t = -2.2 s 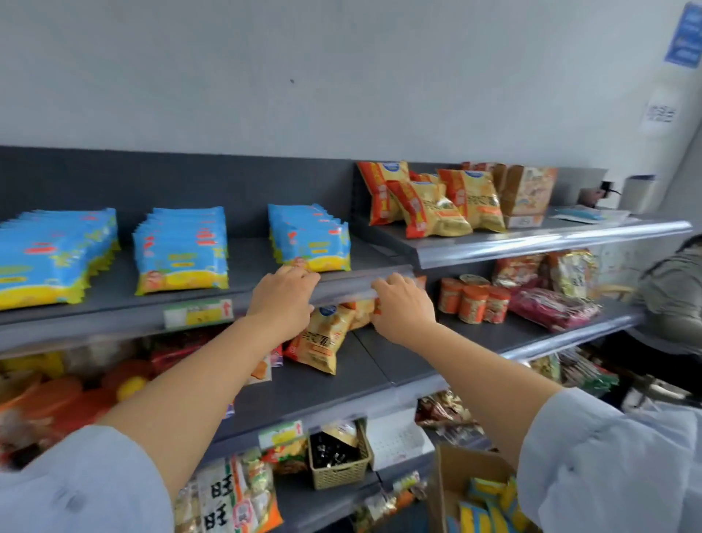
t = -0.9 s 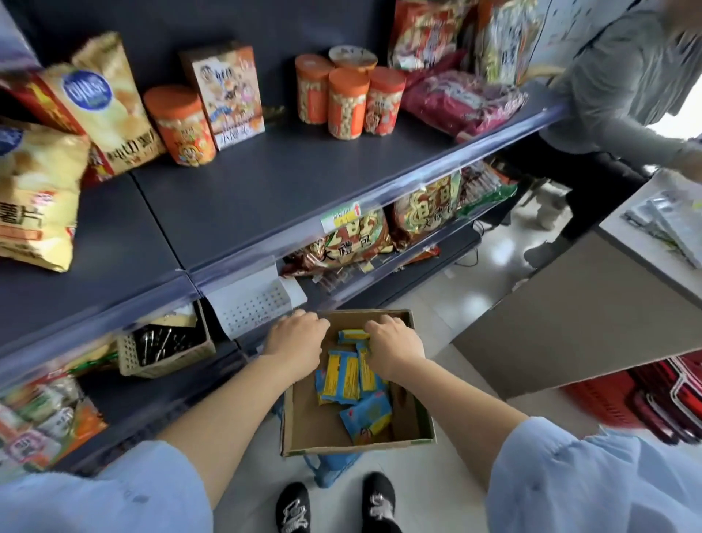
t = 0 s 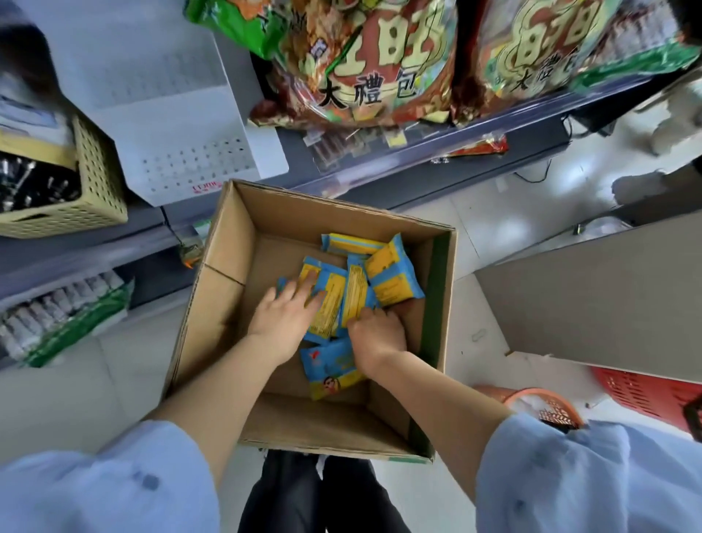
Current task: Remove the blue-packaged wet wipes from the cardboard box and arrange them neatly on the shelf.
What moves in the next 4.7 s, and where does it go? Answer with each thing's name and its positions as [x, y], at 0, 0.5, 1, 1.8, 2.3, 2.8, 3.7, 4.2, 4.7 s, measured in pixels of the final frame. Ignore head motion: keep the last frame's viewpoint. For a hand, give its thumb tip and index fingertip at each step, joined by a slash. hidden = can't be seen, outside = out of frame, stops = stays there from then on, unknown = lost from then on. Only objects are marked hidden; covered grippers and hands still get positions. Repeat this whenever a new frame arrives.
blue and yellow wet wipes pack: [308, 281] [312, 274] [214, 270] hidden hidden hidden hidden hidden hidden
blue and yellow wet wipes pack: [333, 367] [329, 359] [295, 333] hidden hidden hidden hidden hidden hidden
left hand: [288, 323]/[321, 281] [295, 271]/[312, 234] [195, 249]/[188, 224] unknown
right hand: [361, 339]/[354, 325] [364, 344]/[352, 338] [316, 307]/[311, 288] unknown

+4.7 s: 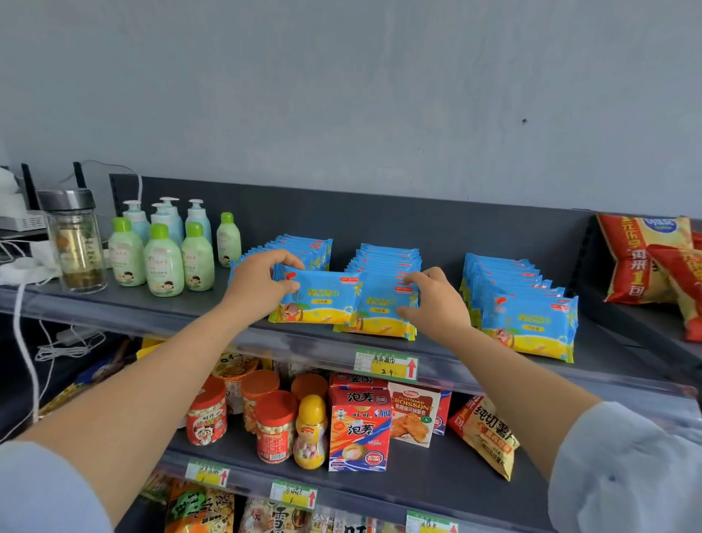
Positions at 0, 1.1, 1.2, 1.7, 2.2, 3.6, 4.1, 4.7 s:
blue and yellow wet wipes pack: [316, 298] [470, 309] [492, 314] [522, 329] [523, 329] [514, 327] stops
left hand: [297, 282]/[303, 269] [443, 304]/[441, 260] [467, 311]/[461, 264] [506, 330]/[493, 281] [513, 347]/[502, 285] outside outside outside
right hand: [397, 304]/[407, 271] [512, 300]/[524, 287] [534, 303]/[545, 288] [562, 316]/[574, 302] [567, 323]/[575, 297] outside outside outside

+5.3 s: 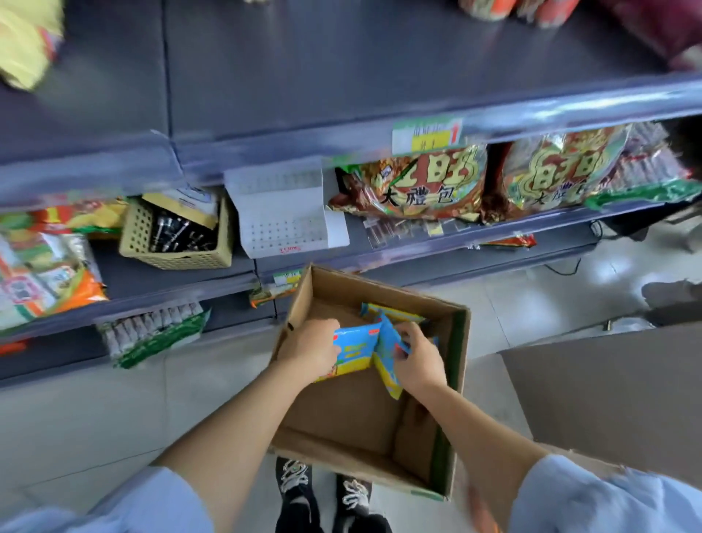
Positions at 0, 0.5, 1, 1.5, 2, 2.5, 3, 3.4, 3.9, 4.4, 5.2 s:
blue and yellow wet wipes pack: [351, 349] [279, 298] outside hidden hidden hidden hidden hidden hidden hidden hidden
blue and yellow wet wipes pack: [389, 355] [369, 305] outside hidden hidden hidden hidden hidden hidden hidden hidden
left hand: [338, 340]/[333, 337] [242, 288]/[240, 272] unknown
right hand: [396, 349]/[394, 332] [382, 288]/[380, 269] [15, 29]/outside unknown

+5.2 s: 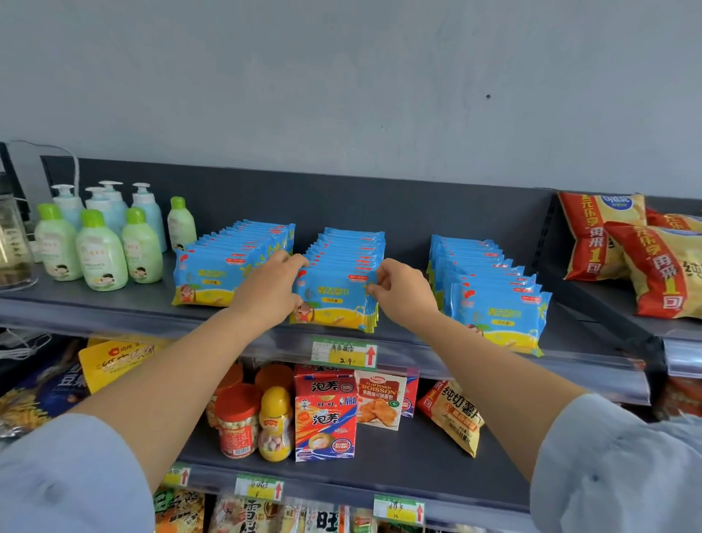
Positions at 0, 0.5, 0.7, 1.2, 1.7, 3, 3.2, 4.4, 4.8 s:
left hand: [303, 299]/[307, 259] [302, 296]/[312, 251] [325, 297]/[338, 253] [465, 353]/[477, 310] outside/[697, 512] outside outside outside outside
right hand: [368, 284]/[375, 283] [379, 293]/[386, 265] [397, 306]/[404, 275] [535, 371]/[534, 336] outside outside outside outside outside

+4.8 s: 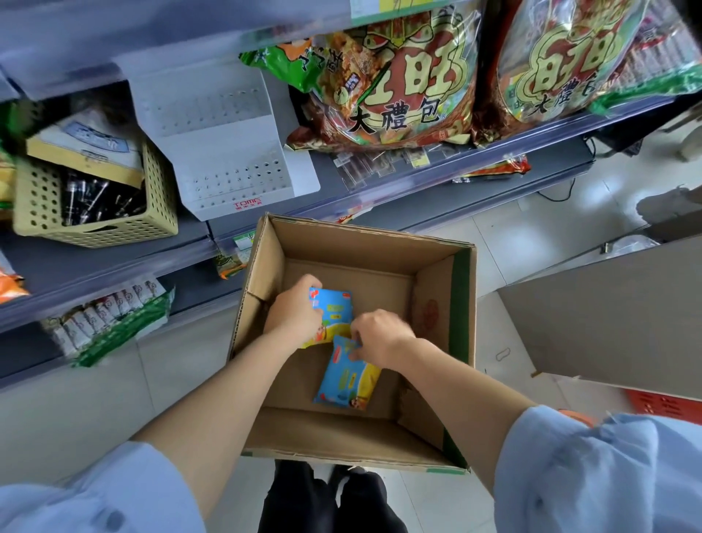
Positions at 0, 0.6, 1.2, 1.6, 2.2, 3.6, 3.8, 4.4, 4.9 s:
blue and yellow wet wipes pack: [350, 375] [357, 380] outside hidden hidden hidden hidden hidden hidden
left hand: [316, 309]/[319, 287] [289, 305]/[295, 295] unknown
right hand: [349, 354]/[357, 338] [352, 364]/[345, 347] outside unknown

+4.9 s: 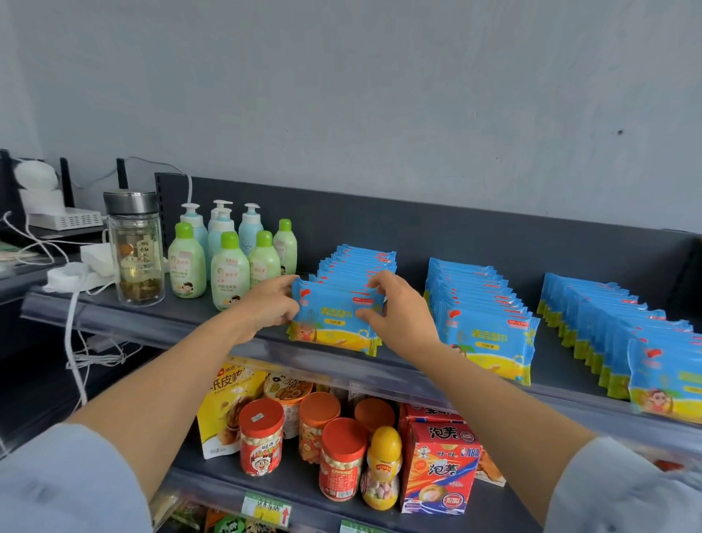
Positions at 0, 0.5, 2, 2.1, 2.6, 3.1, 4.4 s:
left hand: [295, 316]/[311, 287] [323, 337]/[325, 289] [318, 240]/[346, 280] [316, 238]/[343, 281] [313, 228]/[338, 269] [320, 224]/[347, 269] [330, 221]/[349, 255]
right hand: [355, 309]/[368, 284] [354, 342]/[373, 309] [398, 258]/[365, 278] [402, 260]/[372, 280] [402, 244]/[380, 276] [398, 234]/[381, 267] [402, 224]/[387, 257]

